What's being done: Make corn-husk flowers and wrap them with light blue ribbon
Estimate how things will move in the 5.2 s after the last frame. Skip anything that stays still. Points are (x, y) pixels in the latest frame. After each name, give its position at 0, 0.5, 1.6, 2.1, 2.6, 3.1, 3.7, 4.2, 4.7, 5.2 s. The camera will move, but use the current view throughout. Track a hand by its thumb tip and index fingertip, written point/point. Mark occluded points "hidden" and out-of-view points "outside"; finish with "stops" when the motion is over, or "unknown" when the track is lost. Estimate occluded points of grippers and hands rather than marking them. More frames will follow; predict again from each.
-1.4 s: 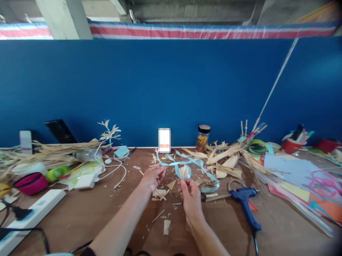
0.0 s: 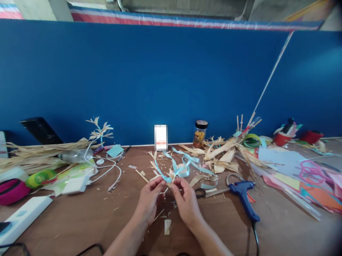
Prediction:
corn-husk flower sprig on a wire stem: (161, 174) (161, 173) (157, 173) (162, 175) (165, 177) (168, 178) (167, 179) stops
single corn-husk flower: (172, 175) (173, 173) (171, 175) (180, 171) (178, 171) (180, 171) (180, 172) stops
left hand: (166, 182)/(164, 178) (167, 183)/(168, 179) (164, 182)/(164, 178) (166, 185)/(166, 182) (170, 188)/(169, 186) (172, 191)/(173, 187) (170, 189)/(171, 187) (173, 191)/(173, 192) (173, 192)/(173, 193) (172, 191)/(172, 191)

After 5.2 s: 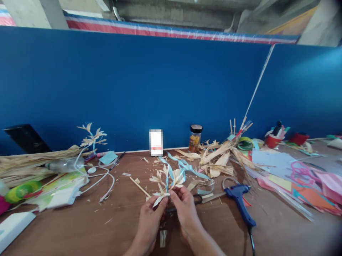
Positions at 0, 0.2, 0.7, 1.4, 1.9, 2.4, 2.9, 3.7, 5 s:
single corn-husk flower: (178, 179) (174, 183) (174, 182) (174, 181) (170, 184) (172, 182) stops
left hand: (167, 199)/(168, 198) (165, 198)/(166, 196) (166, 198)/(166, 195) (164, 196)/(163, 191) (163, 196)/(162, 191) (165, 198)/(165, 190) (165, 197)/(165, 192) stops
right hand: (170, 190)/(172, 191) (169, 192)/(170, 193) (169, 192)/(169, 193) (169, 193)/(170, 192) (166, 196)/(167, 196) (167, 196)/(167, 195) (168, 194)/(169, 194) (167, 195)/(168, 194) (170, 192)/(171, 190)

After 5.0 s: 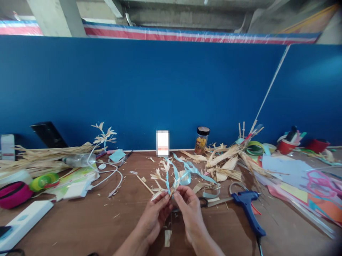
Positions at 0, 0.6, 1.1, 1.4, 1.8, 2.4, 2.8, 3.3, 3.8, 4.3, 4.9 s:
corn-husk flower sprig on a wire stem: (166, 185) (166, 186) (168, 185) (169, 186) (170, 187) (171, 188) (170, 192) (170, 191) (169, 190) (168, 190) (172, 189)
single corn-husk flower: (177, 181) (179, 183) (182, 183) (180, 184) (178, 183) (188, 184) (183, 179) (184, 179) (182, 179) (184, 185) (181, 189)
left hand: (170, 197)/(168, 193) (171, 196)/(171, 192) (170, 196)/(171, 193) (170, 198)/(171, 196) (173, 201)/(173, 195) (175, 200)/(174, 203) (178, 204)/(176, 206) (178, 202)/(177, 204) (175, 200)/(176, 203) (174, 199)/(173, 197) (177, 206)/(175, 201)
right hand: (176, 193)/(177, 191) (171, 197)/(171, 192) (175, 193)/(175, 194) (172, 195)/(174, 196) (171, 198)/(174, 195) (182, 191)/(179, 191) (177, 191)/(176, 193) (178, 189)/(177, 193) (176, 192)/(175, 194) (174, 195)/(175, 193) (172, 200)/(173, 196)

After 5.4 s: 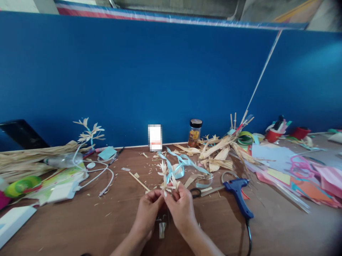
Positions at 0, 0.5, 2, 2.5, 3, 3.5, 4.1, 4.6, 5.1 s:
single corn-husk flower: (174, 183) (174, 184) (178, 174) (177, 173) (175, 175) (176, 176) (174, 174) (172, 184) (172, 184)
left hand: (168, 196)/(167, 196) (166, 195)/(166, 195) (168, 192)/(168, 193) (168, 194)/(168, 200) (167, 195)/(168, 196) (167, 195)/(167, 199) (163, 190)/(161, 195) stops
right hand: (164, 191)/(166, 189) (165, 191)/(166, 191) (172, 183)/(170, 188) (171, 183)/(171, 188) (171, 184)/(172, 191) (170, 185)/(172, 190) (171, 184)/(167, 185) (169, 187)/(167, 184) (168, 186)/(167, 184)

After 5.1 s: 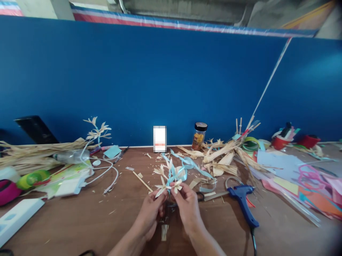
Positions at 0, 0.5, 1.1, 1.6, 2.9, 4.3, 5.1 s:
right hand: (173, 188)/(171, 185) (172, 189)/(172, 187) (172, 190)/(171, 191) (171, 190)/(172, 191) (171, 191)/(170, 189) (170, 193)/(173, 189) (183, 197)/(180, 191)

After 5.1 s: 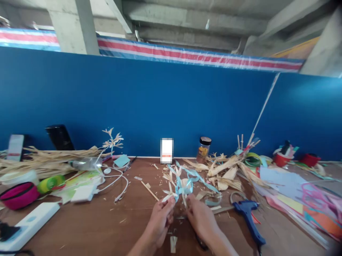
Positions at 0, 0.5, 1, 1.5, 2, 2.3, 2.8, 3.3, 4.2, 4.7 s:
corn-husk flower sprig on a wire stem: (174, 190) (175, 195) (175, 196) (174, 195) (173, 193) (174, 192) (174, 193) (173, 191) (167, 190) (168, 189)
single corn-husk flower: (185, 191) (185, 181) (186, 177) (189, 178) (186, 178) (186, 178) (188, 181) (186, 182) (189, 187) (187, 184)
light blue ribbon: (187, 181) (192, 174) (194, 173) (194, 174) (193, 175) (193, 176) (194, 176) (189, 184) (185, 184) (181, 184)
left hand: (176, 198)/(173, 205) (177, 200)/(173, 208) (178, 201)/(175, 208) (177, 200)/(174, 206) (173, 198)/(172, 203) (175, 199)/(175, 202) (176, 201)/(176, 204) (175, 200)/(175, 199) (170, 196)/(167, 196) (171, 197)/(169, 198)
right hand: (192, 209)/(188, 202) (186, 192)/(179, 190) (185, 194)/(181, 194) (183, 194)/(183, 194) (185, 191)/(180, 187) (181, 189)/(184, 185) (180, 188)/(180, 186) (177, 197)/(178, 191) (191, 195)/(190, 197) (185, 195)/(184, 198)

